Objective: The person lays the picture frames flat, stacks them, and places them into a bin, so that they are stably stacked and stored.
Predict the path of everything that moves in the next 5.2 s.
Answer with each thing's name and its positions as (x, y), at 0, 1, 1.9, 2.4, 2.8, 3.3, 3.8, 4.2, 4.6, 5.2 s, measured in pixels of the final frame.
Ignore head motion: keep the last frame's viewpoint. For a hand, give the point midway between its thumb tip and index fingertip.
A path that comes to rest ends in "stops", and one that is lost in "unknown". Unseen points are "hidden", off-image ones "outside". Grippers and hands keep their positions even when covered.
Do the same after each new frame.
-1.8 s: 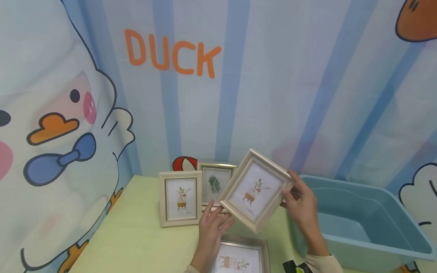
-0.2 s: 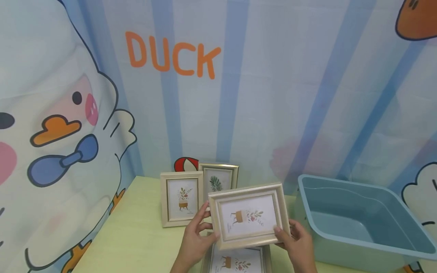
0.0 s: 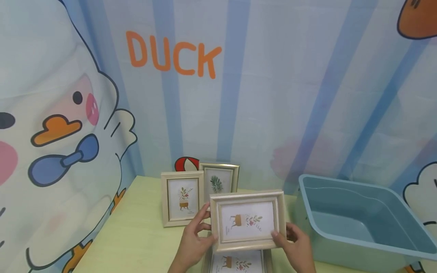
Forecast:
champagne picture frame with potted flower print: (248, 221) (249, 236) (243, 238) (243, 246) (244, 243) (247, 241) (251, 235) (250, 235) (245, 239) (239, 244)
left hand: (214, 213) (217, 221) (215, 211) (216, 219) (218, 222) (219, 221) (216, 227) (216, 227) (215, 220) (210, 212)
right hand: (272, 220) (272, 220) (262, 231) (262, 234) (267, 233) (272, 234) (275, 231) (274, 231) (270, 227) (273, 221)

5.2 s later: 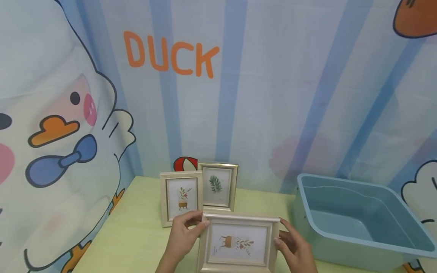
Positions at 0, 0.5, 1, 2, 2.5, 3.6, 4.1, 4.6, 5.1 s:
champagne picture frame with potted flower print: (238, 243) (238, 242) (237, 242) (238, 248) (237, 254) (236, 257) stops
left hand: (208, 212) (207, 212) (205, 210) (206, 226) (208, 233) (207, 236) (208, 237) (207, 238) (203, 233)
right hand: (272, 220) (269, 223) (270, 229) (272, 237) (266, 238) (264, 244) (265, 246) (265, 247) (266, 230)

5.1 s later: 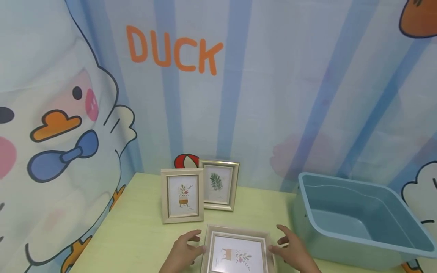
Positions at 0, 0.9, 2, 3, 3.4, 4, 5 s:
cream picture frame with potted flower print: (183, 195) (183, 195) (185, 198) (195, 190) (203, 196) (210, 204) (224, 211)
left hand: (204, 230) (171, 203) (172, 204) (172, 201) (175, 200) (182, 201) (195, 198)
right hand: (266, 228) (207, 176) (199, 176) (220, 178) (230, 184) (234, 191) (244, 197)

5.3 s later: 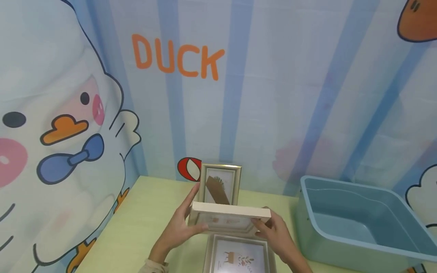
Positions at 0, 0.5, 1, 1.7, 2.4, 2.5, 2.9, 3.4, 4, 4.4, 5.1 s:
cream picture frame with potted flower print: (229, 218) (232, 224) (238, 228) (243, 221) (243, 222) (243, 221) (242, 221) (235, 240) (232, 242) stops
left hand: (204, 197) (206, 203) (213, 209) (207, 213) (207, 215) (207, 213) (207, 208) (205, 208) (202, 211) (201, 212) (200, 207)
right hand: (248, 210) (250, 215) (259, 220) (266, 218) (265, 217) (264, 216) (264, 215) (257, 219) (264, 218) (261, 225) (263, 232)

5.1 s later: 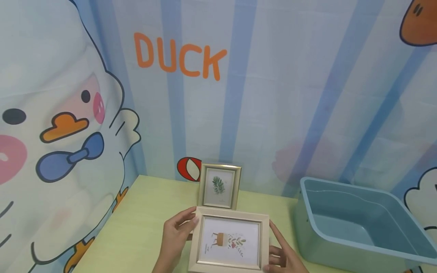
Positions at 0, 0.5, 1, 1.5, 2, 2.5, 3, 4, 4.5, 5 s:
cream picture frame with potted flower print: (229, 241) (235, 241) (241, 251) (241, 253) stops
left hand: (199, 207) (205, 221) (211, 231) (212, 235) (213, 234) (213, 234) (212, 235) (201, 209) (201, 192) (203, 192)
right hand: (263, 233) (269, 235) (269, 239) (268, 244) (268, 246) (267, 247) (266, 248) (263, 214) (244, 180) (238, 171)

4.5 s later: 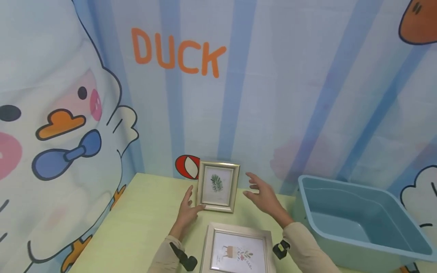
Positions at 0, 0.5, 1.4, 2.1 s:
right hand: (243, 179) (236, 169) (231, 167) unknown

